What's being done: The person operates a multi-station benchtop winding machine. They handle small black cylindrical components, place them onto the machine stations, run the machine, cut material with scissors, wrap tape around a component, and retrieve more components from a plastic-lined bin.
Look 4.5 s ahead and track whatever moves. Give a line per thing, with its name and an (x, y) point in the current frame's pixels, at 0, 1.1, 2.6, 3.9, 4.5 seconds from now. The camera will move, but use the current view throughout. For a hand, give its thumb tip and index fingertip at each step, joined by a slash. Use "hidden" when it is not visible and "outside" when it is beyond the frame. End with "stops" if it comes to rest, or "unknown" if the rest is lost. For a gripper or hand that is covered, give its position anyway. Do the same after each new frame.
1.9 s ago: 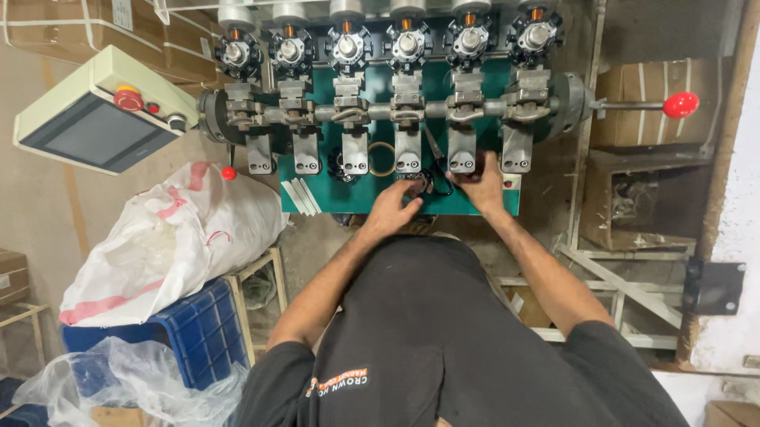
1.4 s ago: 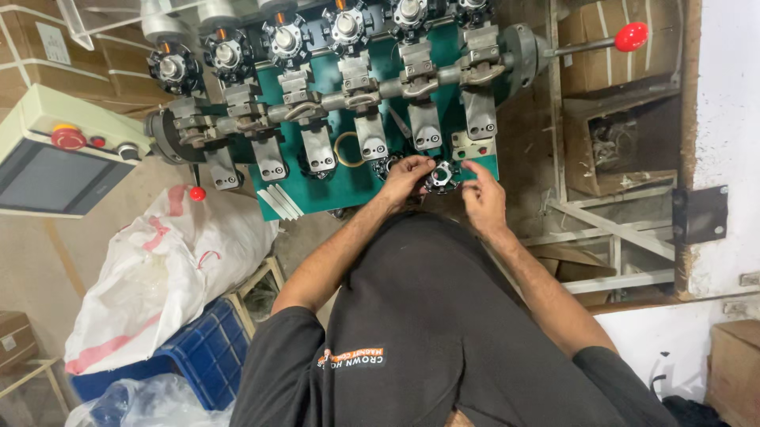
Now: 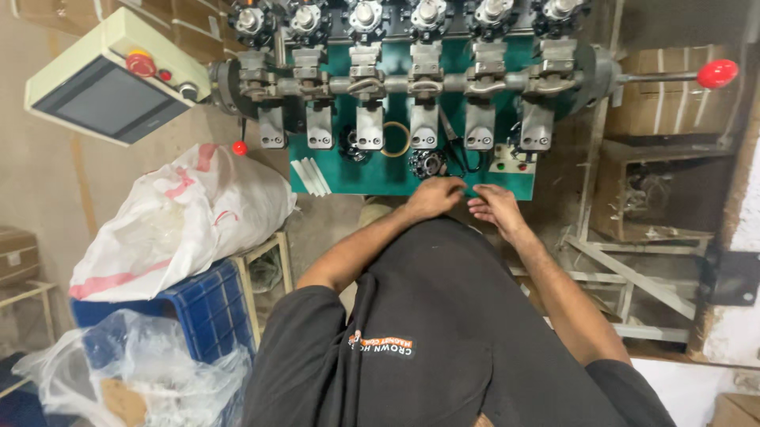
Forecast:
black wound stator: (354, 145) (355, 165) outside hidden hidden
black wound stator: (426, 163) (383, 182) (748, 263) hidden hidden
left hand: (464, 193)/(467, 184) (362, 186)/(368, 143) (741, 222)/outside outside outside
right hand: (476, 186)/(473, 186) (377, 189)/(389, 161) (740, 271)/(710, 251) outside outside

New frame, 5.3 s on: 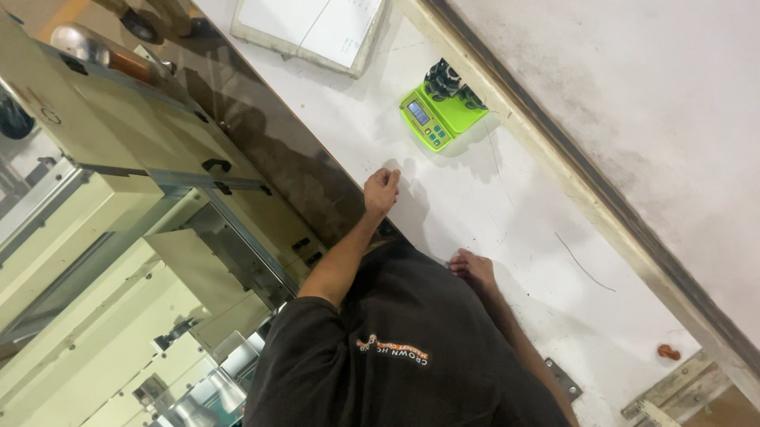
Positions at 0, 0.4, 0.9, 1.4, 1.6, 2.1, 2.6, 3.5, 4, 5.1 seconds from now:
black wound stator: (442, 81) (442, 81) (442, 81) (442, 81) (442, 81) hidden hidden (538, 355) outside outside
black wound stator: (470, 97) (470, 97) hidden hidden hidden hidden hidden (502, 362) outside outside
left hand: (400, 166)/(398, 181) (362, 136)/(397, 135) (357, 119)/(404, 115) (380, 136)/(401, 154) (388, 136)/(406, 155) (440, 123)/(422, 90) (465, 102)/(466, 76) (494, 337)/(540, 338) outside outside
right hand: (459, 246)/(452, 258) (457, 247)/(450, 257) (458, 248)/(450, 258) (453, 254)/(448, 251) (455, 257)/(451, 248) (523, 136)/(507, 139) (559, 115)/(547, 109) (498, 368)/(496, 355) outside outside

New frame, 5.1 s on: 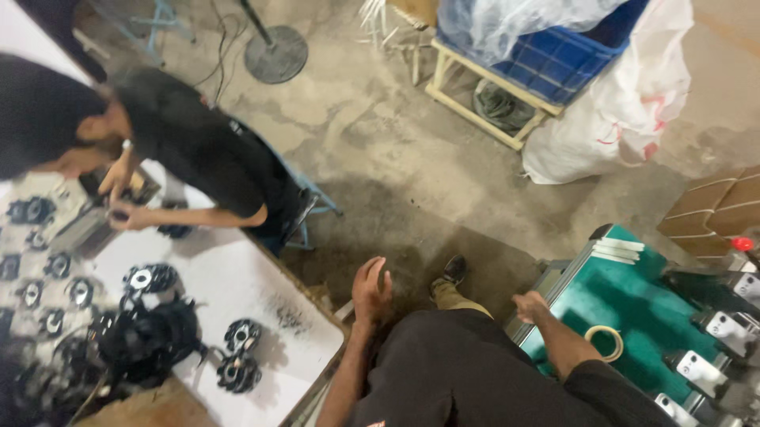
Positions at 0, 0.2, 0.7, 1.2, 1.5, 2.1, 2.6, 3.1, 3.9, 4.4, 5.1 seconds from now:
plastic-wrapped stator: hidden hidden hidden hidden outside outside outside (603, 18) hidden hidden hidden
bunch of crumpled plastic wrappers: hidden hidden hidden hidden hidden hidden hidden hidden (607, 50) (594, 23) outside
left hand: (386, 270)/(381, 257) (451, 207)/(453, 196) (512, 77)/(515, 72) outside outside outside outside outside outside outside outside
right hand: (499, 298)/(505, 307) (532, 269)/(529, 279) (521, 189)/(518, 196) (587, 123)/(580, 129) (615, 97)/(608, 102) outside outside (620, 39)/(614, 44) (600, 33)/(603, 39) (585, 7)/(585, 13) outside

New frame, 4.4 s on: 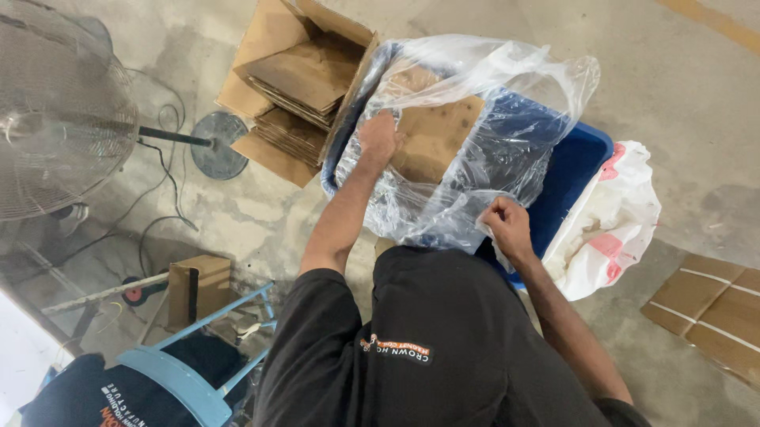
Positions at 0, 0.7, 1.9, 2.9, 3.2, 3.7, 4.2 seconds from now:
plastic-wrapped stator: (386, 120) (476, 183) hidden hidden hidden hidden hidden
plastic-wrapped stator: hidden hidden (414, 195) (484, 195) (493, 207) (488, 246) hidden
bunch of crumpled plastic wrappers: (494, 237) (506, 235) (491, 239) (491, 232) (493, 247) (520, 279) (521, 267)
left hand: (405, 129)/(387, 117) (448, 181)/(457, 182) (424, 167)/(424, 163) (476, 170)/(473, 173) (487, 200)/(489, 202) (449, 230)/(444, 230) (402, 210)/(403, 208)
right hand: (484, 214)/(486, 219) (511, 185)/(493, 184) (503, 228)/(505, 228) (505, 174)/(482, 172) (483, 214)/(478, 212) (511, 246)/(511, 249) (517, 237)/(517, 242)

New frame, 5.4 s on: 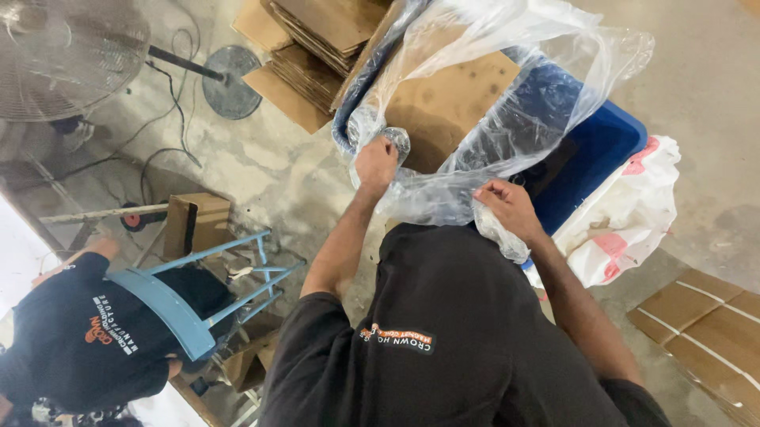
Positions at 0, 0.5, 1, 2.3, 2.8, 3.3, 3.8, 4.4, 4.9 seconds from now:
stained cardboard sheet: (442, 101) (442, 101) (442, 101) (442, 101) (442, 101) (442, 101) (442, 101) (455, 88) (420, 68)
plastic-wrapped stator: (393, 145) (478, 174) (523, 194) hidden hidden hidden hidden hidden hidden
plastic-wrapped stator: (362, 125) (362, 125) (362, 125) (370, 126) (464, 160) (509, 172) (525, 229) hidden hidden
bunch of crumpled plastic wrappers: (499, 231) (500, 229) (531, 265) (516, 231) (500, 231) (545, 262) (530, 278) (534, 234) (685, 220)
left hand: (396, 142)/(389, 145) (462, 161)/(462, 164) (514, 174)/(511, 176) (373, 117)/(369, 119) (448, 147)/(452, 151) (486, 161)/(487, 163) (524, 224)/(524, 217) (448, 151)/(445, 109) (362, 122)/(366, 96)
right hand: (477, 195)/(477, 200) (482, 188)/(474, 178) (543, 229)/(539, 227) (517, 197)/(506, 197) (487, 177)/(480, 168) (554, 219)/(549, 223) (523, 231)/(527, 220) (546, 217)/(547, 219) (640, 219)/(643, 221)

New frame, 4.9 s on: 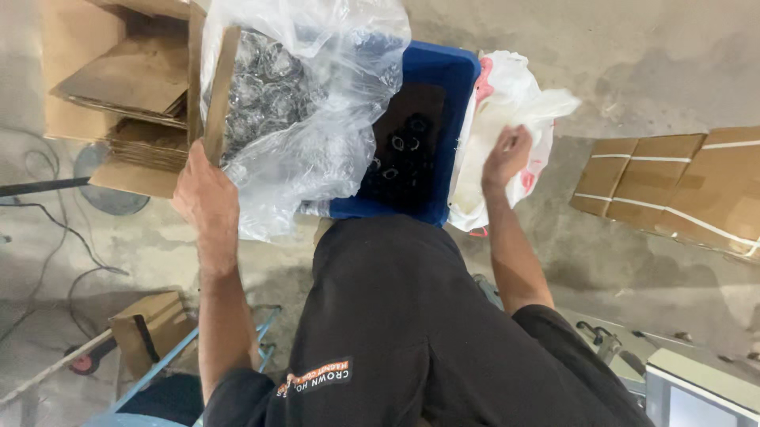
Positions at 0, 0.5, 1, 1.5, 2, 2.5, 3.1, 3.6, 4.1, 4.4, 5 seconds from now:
stained cardboard sheet: (220, 93) (152, 81) (72, 87) (132, 122) (111, 74) stops
large clear plastic liner bag: (309, 113) (309, 113) (309, 113) (309, 113) (293, 95) (309, 99) (306, 85) (311, 89) (297, 75) (301, 81) (303, 93)
plastic-wrapped stator: hidden hidden hidden hidden hidden (320, 118) (320, 118) (325, 112) (312, 111) (352, 151) (382, 183)
left hand: (210, 165)/(197, 140) (145, 159)/(125, 147) outside (65, 96)/(55, 93) (322, 72)/(308, 24) (304, 229)/(305, 211) (318, 213)/(305, 197) (339, 208)/(333, 204) (288, 201)/(284, 199) (323, 197)/(317, 181) (371, 180)/(368, 168)
right hand: (507, 126)/(512, 127) (446, 189)/(446, 187) (509, 165)/(508, 166) (541, 189)/(537, 192) (541, 157)/(539, 157) (430, 144)/(428, 142) (333, 154)/(329, 145) (330, 115)/(336, 111) (339, 106)/(345, 113) (381, 138)/(378, 147) (401, 175)/(407, 181)

